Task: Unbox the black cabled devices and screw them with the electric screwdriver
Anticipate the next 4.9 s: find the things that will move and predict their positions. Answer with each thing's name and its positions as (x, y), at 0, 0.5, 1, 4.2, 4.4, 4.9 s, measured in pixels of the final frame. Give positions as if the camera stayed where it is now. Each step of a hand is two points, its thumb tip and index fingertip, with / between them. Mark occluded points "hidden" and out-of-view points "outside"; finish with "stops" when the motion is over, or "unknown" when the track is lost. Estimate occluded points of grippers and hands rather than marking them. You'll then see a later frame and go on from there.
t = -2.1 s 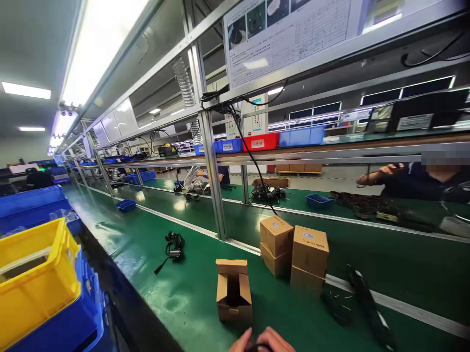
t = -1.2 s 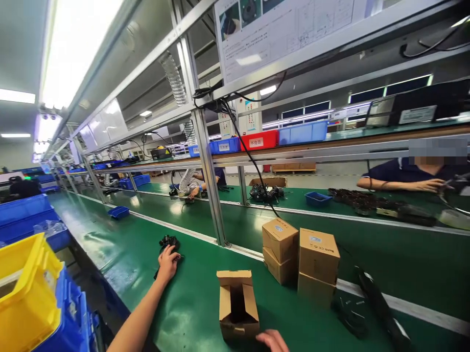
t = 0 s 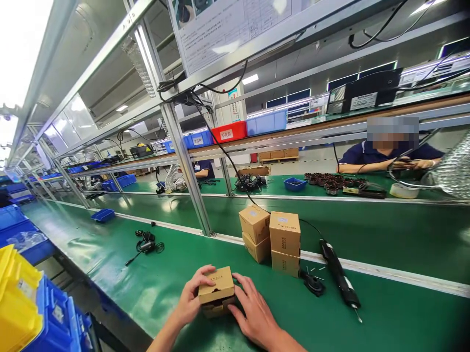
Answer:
small brown cardboard box: (217, 291) (214, 293) (215, 282) hidden (212, 256) (212, 256)
small brown cardboard box: (285, 233) (285, 233) (285, 233) (283, 313) (286, 316) (288, 311)
left hand: (209, 291)/(212, 285) (205, 308)/(214, 288) (205, 294)/(212, 281) unknown
right hand: (233, 306)/(227, 288) (233, 305)/(226, 286) (233, 303)/(224, 288) (296, 339)/(294, 303) (300, 337)/(301, 311) (304, 339)/(298, 328)

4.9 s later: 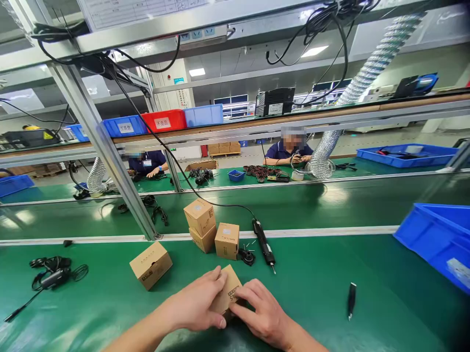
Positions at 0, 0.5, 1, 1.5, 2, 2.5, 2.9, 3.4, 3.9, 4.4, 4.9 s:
left hand: (220, 333)/(222, 273) (219, 329)/(226, 270) (218, 329)/(225, 264) (219, 325)/(225, 265) (222, 313)/(233, 277) (225, 302)/(234, 281) (227, 315)/(236, 285) (223, 292)/(224, 298) (217, 332)/(225, 274) (219, 320)/(234, 276) (218, 309)/(240, 267)
right hand: (237, 312)/(232, 305) (232, 312)/(226, 285) (240, 292)/(232, 290) (229, 305)/(229, 306) (232, 304)/(232, 306) (232, 296)/(230, 299) (242, 298)/(234, 290) (236, 323)/(234, 320) (235, 320)/(235, 315) (235, 318)/(234, 316) (238, 314)/(230, 307)

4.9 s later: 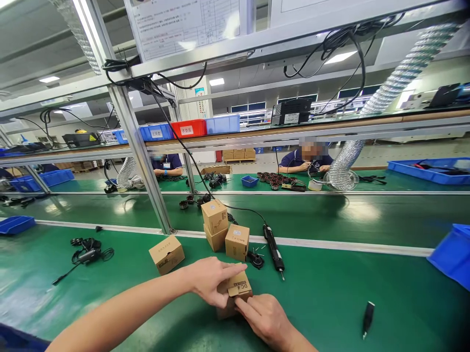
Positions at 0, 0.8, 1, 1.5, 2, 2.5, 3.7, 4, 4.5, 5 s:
small brown cardboard box: (234, 292) (232, 282) (230, 278) (245, 288) (243, 287) (239, 287) (241, 288) (237, 289) (237, 294) (234, 296)
black round device with cable: hidden hidden hidden hidden hidden hidden hidden (238, 288) (241, 297) (236, 296)
black electric screwdriver: (274, 248) (274, 248) (274, 248) (274, 248) (274, 248) (274, 248) (274, 248) (274, 248) (274, 248) (279, 275)
left hand: (224, 301)/(247, 265) (219, 295)/(222, 250) (222, 312)/(223, 250) (229, 326)/(214, 265) (237, 316)/(227, 260) (238, 321)/(224, 259) (230, 291)/(222, 287) (222, 269)/(226, 281) (232, 294)/(238, 287) (223, 292)/(227, 295)
right hand: (243, 309)/(236, 301) (248, 280)/(244, 270) (239, 306)/(238, 269) (255, 309)/(245, 266) (253, 295)/(247, 280) (249, 302)/(243, 278) (257, 293)/(248, 262) (246, 291)/(250, 254) (259, 265)/(261, 252) (275, 270)/(281, 251)

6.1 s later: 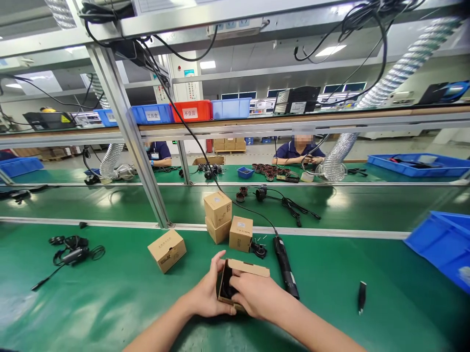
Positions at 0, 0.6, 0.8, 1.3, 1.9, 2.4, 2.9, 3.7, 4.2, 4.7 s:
small brown cardboard box: (241, 285) (209, 276) (210, 273) (209, 277) stops
black round device with cable: (228, 285) (248, 293) (251, 294) (255, 295) (260, 312) (258, 298) stops
black electric screwdriver: (286, 267) (286, 267) (286, 267) (286, 267) (286, 267) (291, 250) (295, 241) (284, 263) stops
left hand: (236, 316)/(224, 252) (196, 299)/(209, 251) (194, 296)/(207, 251) (252, 320)/(251, 276) (273, 341)/(266, 295) (276, 322)/(264, 296) (278, 325)/(262, 297) (274, 320)/(264, 300) stops
right hand: (238, 295)/(234, 292) (263, 300)/(256, 300) (266, 309)/(261, 306) (265, 305)/(264, 301) (285, 279)/(283, 276) (282, 246)/(283, 241) (302, 221)/(278, 216) (268, 259)/(270, 251) (268, 262)/(271, 254) (271, 262)/(274, 253)

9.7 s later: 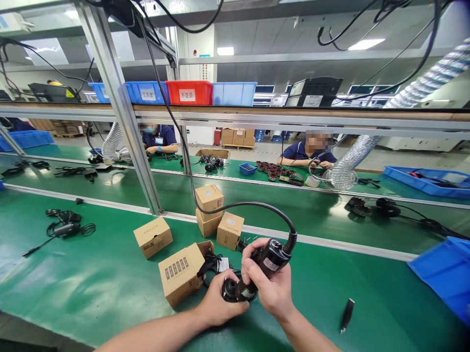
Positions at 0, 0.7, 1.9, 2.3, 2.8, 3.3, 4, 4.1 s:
black round device with cable: (231, 289) (231, 291) (232, 291) (228, 285) (236, 276) (229, 280) (231, 287) (231, 289)
black electric screwdriver: (263, 268) (260, 263) (287, 258) (316, 262) stops
left hand: (246, 307)/(234, 290) (243, 308)/(239, 289) (244, 309)/(235, 289) (239, 301)/(231, 283) (272, 275)/(258, 270) unknown
right hand: (246, 260)/(251, 250) (239, 257)/(246, 247) (268, 239)/(275, 240) (237, 277)/(231, 276) (254, 261)/(257, 259) (231, 291)/(238, 286) (236, 272)/(243, 279) (233, 277)/(235, 282)

